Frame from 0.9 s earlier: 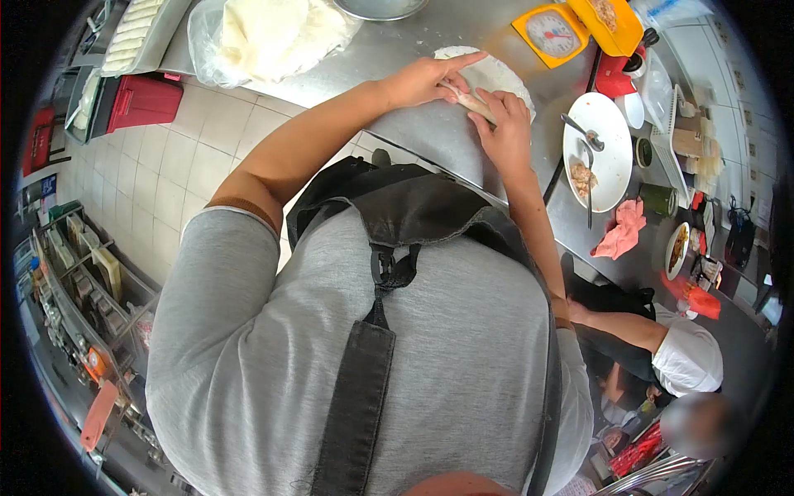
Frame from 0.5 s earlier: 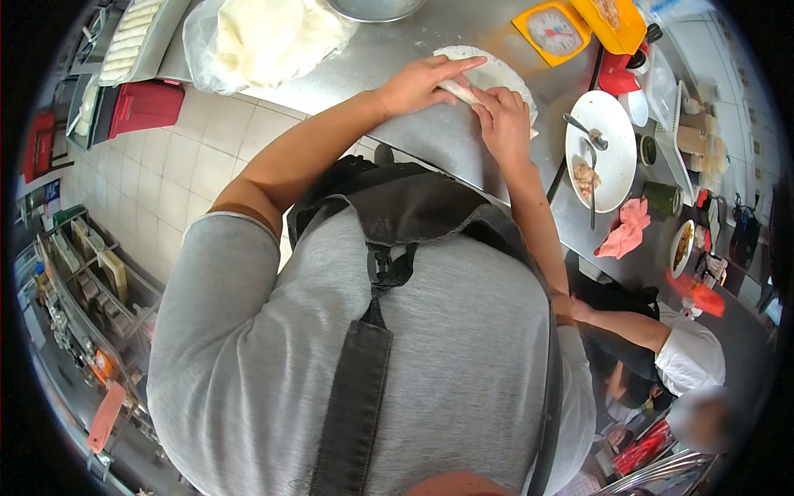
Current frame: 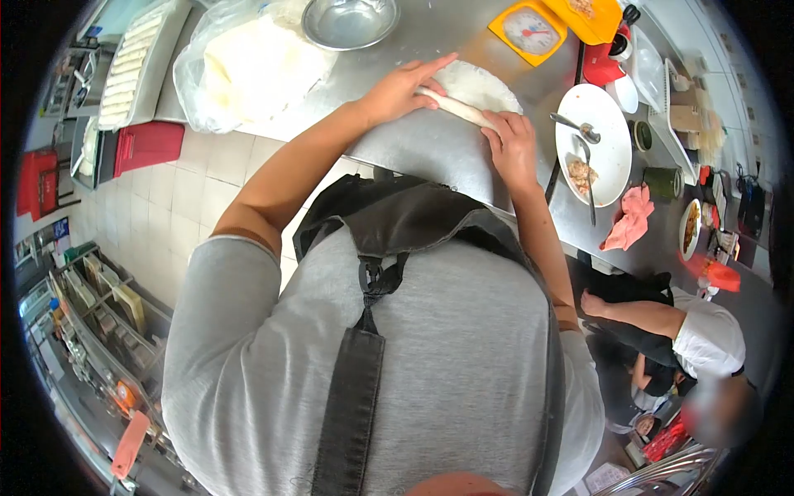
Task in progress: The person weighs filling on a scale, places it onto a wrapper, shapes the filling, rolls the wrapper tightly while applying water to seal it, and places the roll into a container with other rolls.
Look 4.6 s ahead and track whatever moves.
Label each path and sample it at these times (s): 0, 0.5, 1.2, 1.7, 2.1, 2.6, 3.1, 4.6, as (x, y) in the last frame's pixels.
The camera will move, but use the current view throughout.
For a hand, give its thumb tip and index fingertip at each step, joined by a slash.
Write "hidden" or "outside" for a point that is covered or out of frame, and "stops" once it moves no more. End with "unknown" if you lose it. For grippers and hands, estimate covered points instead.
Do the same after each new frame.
white spring roll wrapper with filling: (464, 99) (467, 101) (468, 93) (467, 89) (473, 85) (479, 78) stops
left hand: (433, 104)/(457, 55) (424, 106)/(447, 61) (430, 73)/(437, 63) (446, 96)/(465, 71) (460, 89)/(482, 55) (470, 84)/(496, 43) (476, 68)/(498, 37) (305, 148)/(291, 97)
right hand: (486, 130)/(486, 112) (496, 135)/(501, 119) (511, 115)/(513, 116) (480, 113)/(481, 95) (486, 101)/(485, 87) (490, 90)/(488, 74) (493, 82)/(489, 60) (442, 81)/(463, 45)

